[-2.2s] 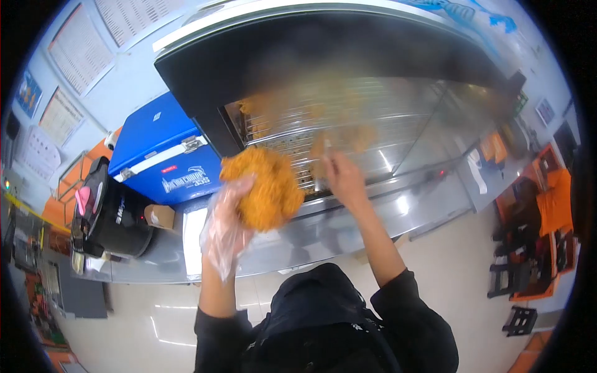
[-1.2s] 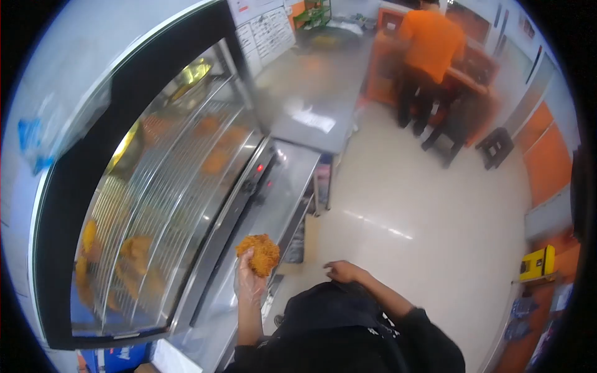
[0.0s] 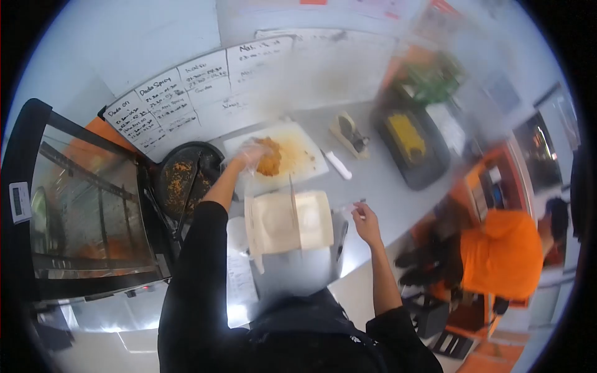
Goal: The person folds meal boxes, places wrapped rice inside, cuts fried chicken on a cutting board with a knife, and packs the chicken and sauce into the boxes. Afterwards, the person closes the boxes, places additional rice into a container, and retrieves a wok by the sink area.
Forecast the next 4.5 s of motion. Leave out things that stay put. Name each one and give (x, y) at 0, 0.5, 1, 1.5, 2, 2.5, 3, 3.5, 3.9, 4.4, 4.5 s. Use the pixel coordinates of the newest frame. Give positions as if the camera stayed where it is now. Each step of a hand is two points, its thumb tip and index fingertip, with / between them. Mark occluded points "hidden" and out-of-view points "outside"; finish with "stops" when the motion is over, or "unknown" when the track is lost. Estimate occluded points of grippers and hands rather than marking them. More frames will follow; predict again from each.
fried chicken cutlet: (268, 159) (257, 155) (282, 141) (278, 140) (282, 139) (295, 150) stops
fried chicken cutlet: (263, 152) (249, 158) (255, 149) (261, 140) (259, 146) (256, 153) stops
white-handled knife: (326, 152) (323, 149) (317, 147) (301, 155) (304, 152) (299, 148) (294, 152) (293, 152) (296, 150) (299, 159) (299, 159)
left hand: (273, 155)/(267, 151) (259, 156)/(244, 144) (283, 153)/(277, 133) (273, 145)/(261, 128) (283, 151)/(275, 128) (292, 163)/(283, 147) (289, 163)/(281, 152) (288, 167)/(281, 155) (286, 162)/(280, 151) (286, 165)/(282, 158) (287, 163)/(283, 156)
right hand: (354, 213)/(356, 204) (334, 165)/(334, 150) (333, 165)/(332, 163) (319, 173)/(318, 171) (321, 170)/(319, 175) (315, 169)/(317, 163) (312, 173)/(313, 167) (305, 170)/(310, 166) (310, 170)/(314, 165) (316, 178)/(321, 173) (316, 177)/(321, 173)

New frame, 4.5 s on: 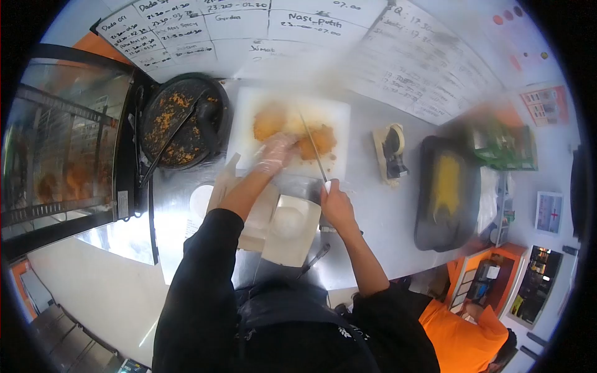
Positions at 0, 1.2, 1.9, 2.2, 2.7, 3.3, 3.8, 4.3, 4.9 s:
white-handled knife: (316, 154) (310, 148) (310, 147) (308, 142) (335, 144) (320, 132) (336, 141) (331, 133) (362, 176)
left hand: (301, 150)/(300, 138) (296, 149)/(290, 148) (298, 150)/(290, 146) (297, 149)/(290, 148) (306, 141)/(304, 134) (314, 135)/(311, 131) (324, 131)/(319, 128) (327, 137)/(323, 132) (348, 132)/(329, 127)
right hand: (324, 188)/(333, 184) (315, 185)/(325, 180) (316, 183)/(325, 178) (311, 171)/(321, 165) (339, 177)/(346, 175) (323, 156)/(332, 156) (350, 172)/(356, 167) (337, 157)/(345, 153) (360, 210)/(362, 209)

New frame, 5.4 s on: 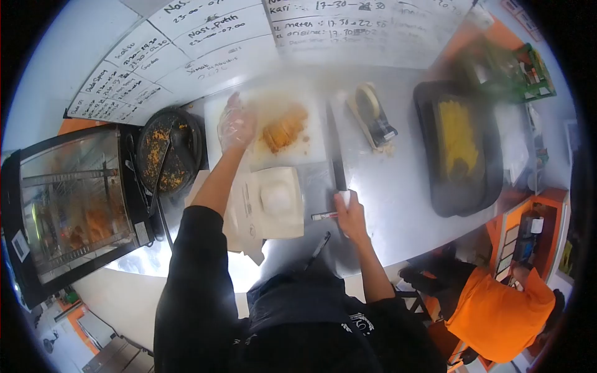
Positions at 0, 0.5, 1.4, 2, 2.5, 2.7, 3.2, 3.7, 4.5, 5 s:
fried chicken cutlet: (285, 129) (285, 129) (270, 137) (266, 189) (271, 186) (270, 188) stops
fried chicken cutlet: (233, 126) (228, 116) (233, 127) (233, 127) (233, 127) (233, 127) (233, 127) (233, 127) (255, 125) (264, 129)
white-handled knife: (338, 160) (311, 167) (364, 187) (350, 190) (339, 198) (335, 198) (313, 187) (299, 186) (286, 133) (265, 137)
orange paper meal box: (277, 202) (273, 212) (271, 213) stops
left hand: (255, 103)/(239, 93) (256, 83)/(240, 75) (280, 125)/(269, 115) (273, 192)/(272, 185) (273, 198)/(273, 192) (278, 199)/(279, 189) (281, 224)/(271, 192) (267, 218)/(275, 188) (251, 139)/(246, 124) (255, 152)/(244, 134)
right hand: (336, 197)/(343, 195) (297, 213)/(308, 205) (342, 228)/(349, 224) (334, 234)/(338, 228) (331, 239)/(334, 235) (329, 240)/(331, 236) (303, 232)/(315, 226) (296, 230)/(306, 219) (299, 166)/(305, 157) (281, 161)/(290, 156)

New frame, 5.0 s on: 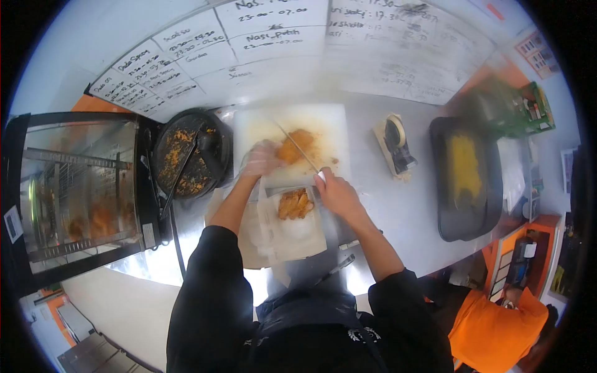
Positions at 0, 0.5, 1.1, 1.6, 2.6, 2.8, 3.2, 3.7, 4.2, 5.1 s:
white-handled knife: (303, 154) (288, 142) (290, 154) (289, 148) (280, 148) (280, 146) (305, 139) (299, 135) (318, 140) (318, 144)
left hand: (284, 167)/(275, 148) (287, 167)/(273, 156) (281, 164)/(271, 157) (283, 163)/(272, 158) (281, 164)/(270, 160) (281, 162)/(272, 156) (289, 143)/(288, 146) (290, 143)/(286, 144) (299, 132)/(300, 132) (293, 141)/(296, 137)
right hand: (317, 179)/(324, 175) (300, 159)/(310, 159) (307, 179)/(320, 178) (303, 172)/(312, 168) (298, 171)/(307, 169) (303, 168)/(312, 166) (327, 162)/(337, 160) (315, 154)/(324, 153) (329, 163)/(337, 164) (329, 168)/(339, 168)

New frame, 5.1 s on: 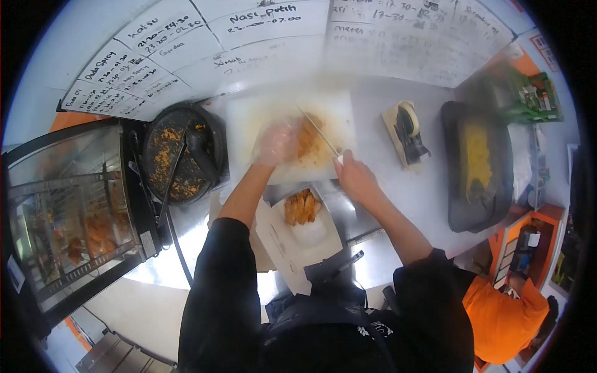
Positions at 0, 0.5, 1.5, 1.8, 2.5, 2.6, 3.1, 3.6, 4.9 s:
fried chicken cutlet: (304, 136) (305, 135) (302, 141) (292, 139) (226, 238) (227, 239) (234, 235) (235, 231) (248, 224)
white-handled knife: (322, 136) (320, 133) (357, 176) (358, 176) (328, 160) (327, 167) (332, 188) (327, 180) (336, 177)
left hand: (294, 132)/(296, 127) (299, 127)/(297, 117) (289, 152)/(316, 126) (289, 157)/(304, 126) (256, 243)/(245, 229) (251, 236)/(235, 228) (240, 234)/(234, 229) (248, 232)/(231, 222) (190, 333)/(190, 323)
right hand: (336, 163)/(347, 162) (332, 158)/(342, 154) (368, 216)/(371, 216) (367, 218)/(368, 222) (344, 200)/(350, 205) (342, 209)/(346, 213) (343, 224)/(347, 227) (338, 218)/(345, 217) (204, 364)/(196, 362)

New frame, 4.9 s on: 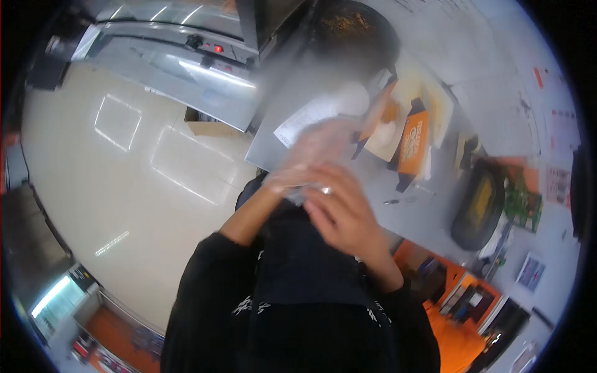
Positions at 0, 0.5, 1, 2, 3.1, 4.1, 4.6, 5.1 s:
left hand: (346, 138)/(349, 129) (191, 136)/(190, 130) (201, 158)/(204, 147) (288, 76)/(293, 71) (291, 91)/(291, 80) (289, 151)/(285, 140) (289, 151)/(286, 141) (288, 151)/(287, 146)
right hand: (313, 205)/(311, 191) (198, 165)/(197, 159) (249, 110)/(274, 95) (311, 39)/(316, 37) (320, 100)/(332, 93) (318, 230)/(319, 237) (297, 276)/(296, 278) (294, 276)/(293, 278)

